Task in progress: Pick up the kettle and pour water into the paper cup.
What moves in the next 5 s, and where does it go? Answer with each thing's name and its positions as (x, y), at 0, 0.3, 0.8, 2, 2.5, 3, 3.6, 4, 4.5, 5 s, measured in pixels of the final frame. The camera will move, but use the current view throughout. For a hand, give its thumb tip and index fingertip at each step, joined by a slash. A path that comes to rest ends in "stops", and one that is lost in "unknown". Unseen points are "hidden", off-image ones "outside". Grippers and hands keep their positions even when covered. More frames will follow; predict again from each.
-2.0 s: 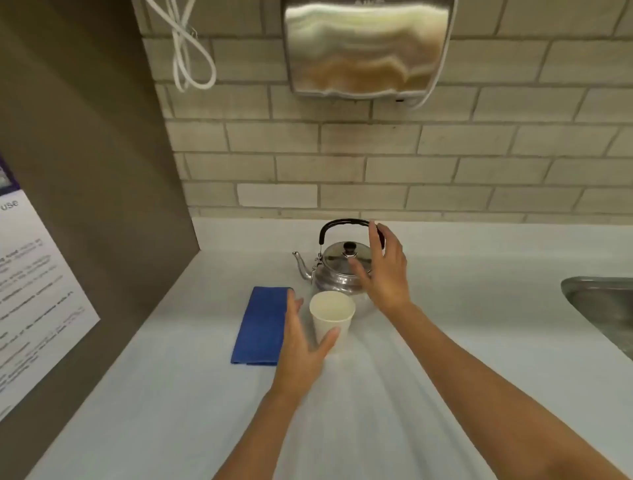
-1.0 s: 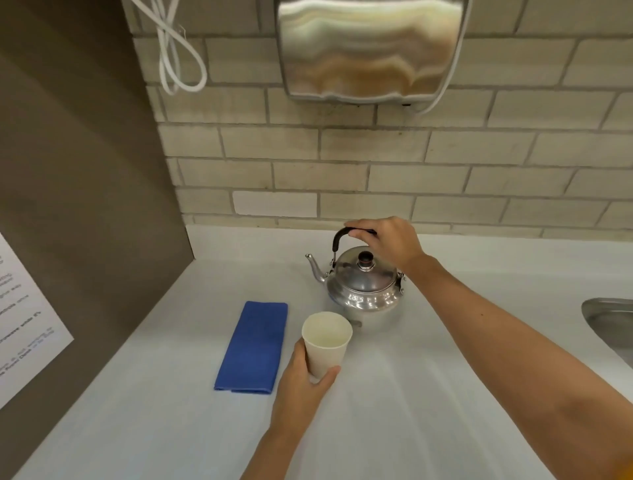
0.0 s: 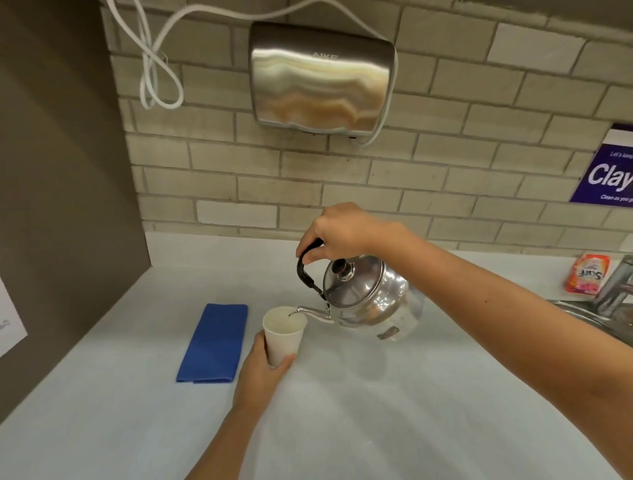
silver kettle with black handle: (370, 295) (369, 294) (369, 296) (368, 297) (370, 296) (370, 296) (368, 293) (368, 294) (372, 294) (354, 280)
right hand: (302, 258)/(297, 252) (299, 259)/(294, 253) (299, 259)/(292, 253) (297, 262)/(292, 255) (298, 262)/(293, 255) (298, 259)/(293, 253) (295, 259)/(288, 253) (295, 261)/(289, 254) (304, 259)/(297, 253) (329, 221)/(325, 216)

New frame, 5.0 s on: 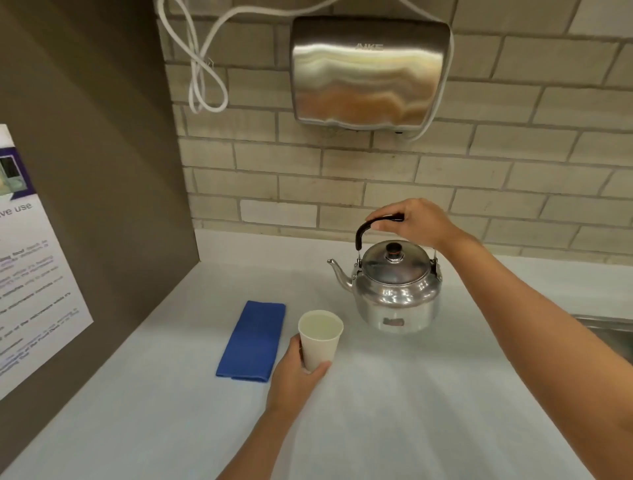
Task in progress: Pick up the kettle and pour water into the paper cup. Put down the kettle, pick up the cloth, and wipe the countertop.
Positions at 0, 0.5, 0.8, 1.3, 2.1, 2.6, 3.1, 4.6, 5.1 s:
silver kettle with black handle: (396, 287) (341, 291) stops
folded blue cloth: (252, 339) (252, 339) (252, 339) (258, 341) (267, 415) (339, 452) (365, 445) (397, 360) (375, 415)
left hand: (332, 362)/(309, 333) (331, 361)/(308, 332) (331, 365)/(309, 332) (267, 320)/(267, 302) (283, 394)/(274, 361) (355, 426)/(324, 394) (383, 419)/(349, 389) (410, 347)/(403, 325) (394, 395)/(380, 363)
right hand: (370, 224)/(365, 218) (330, 242)/(327, 239) (330, 241)/(329, 234) (373, 356)/(372, 335) (375, 368)/(381, 345) (413, 374)/(413, 349) (454, 369)/(451, 346) (479, 366)/(469, 354) (442, 379)/(435, 359)

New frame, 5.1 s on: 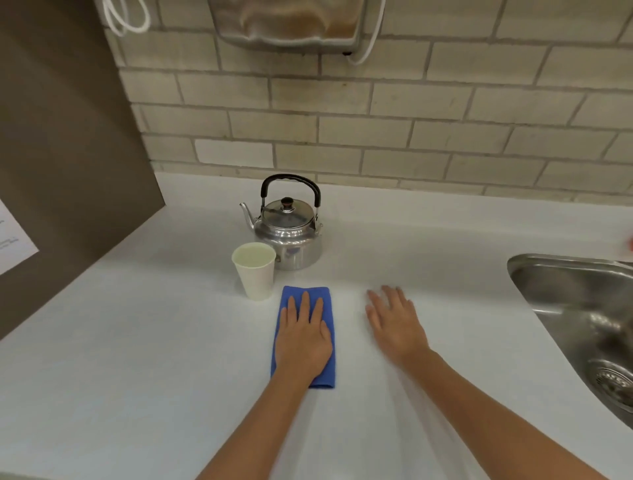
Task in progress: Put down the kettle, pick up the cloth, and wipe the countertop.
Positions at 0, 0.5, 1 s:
folded blue cloth: (305, 336) (192, 354) (134, 273)
left hand: (322, 319)/(315, 291) (209, 331)/(200, 303) (144, 263)/(139, 249)
right hand: (370, 306)/(371, 289) (339, 319)/(350, 301) (309, 295)/(315, 284)

